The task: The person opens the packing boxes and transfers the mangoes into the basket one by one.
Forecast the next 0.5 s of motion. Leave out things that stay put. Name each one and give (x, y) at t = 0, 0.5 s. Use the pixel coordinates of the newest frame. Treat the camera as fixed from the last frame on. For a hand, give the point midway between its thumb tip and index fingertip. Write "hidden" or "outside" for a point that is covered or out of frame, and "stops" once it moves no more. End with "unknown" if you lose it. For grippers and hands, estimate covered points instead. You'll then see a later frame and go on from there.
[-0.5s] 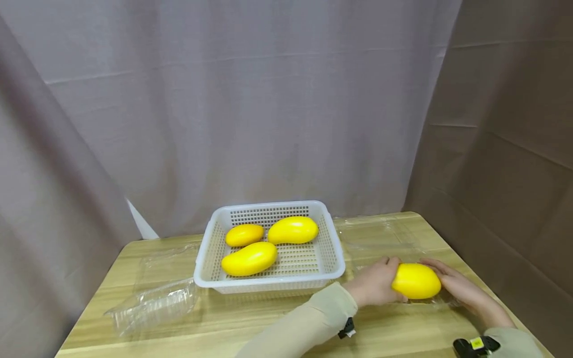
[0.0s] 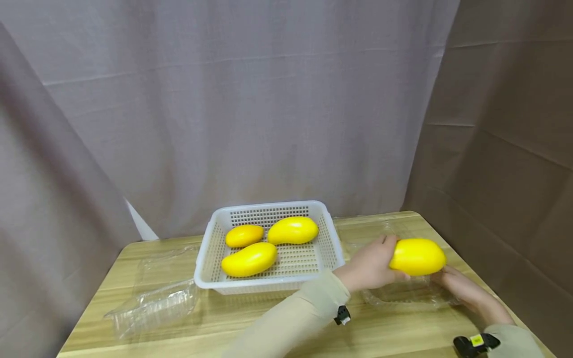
large yellow mango: (415, 257) (376, 226)
left hand: (412, 258) (380, 230)

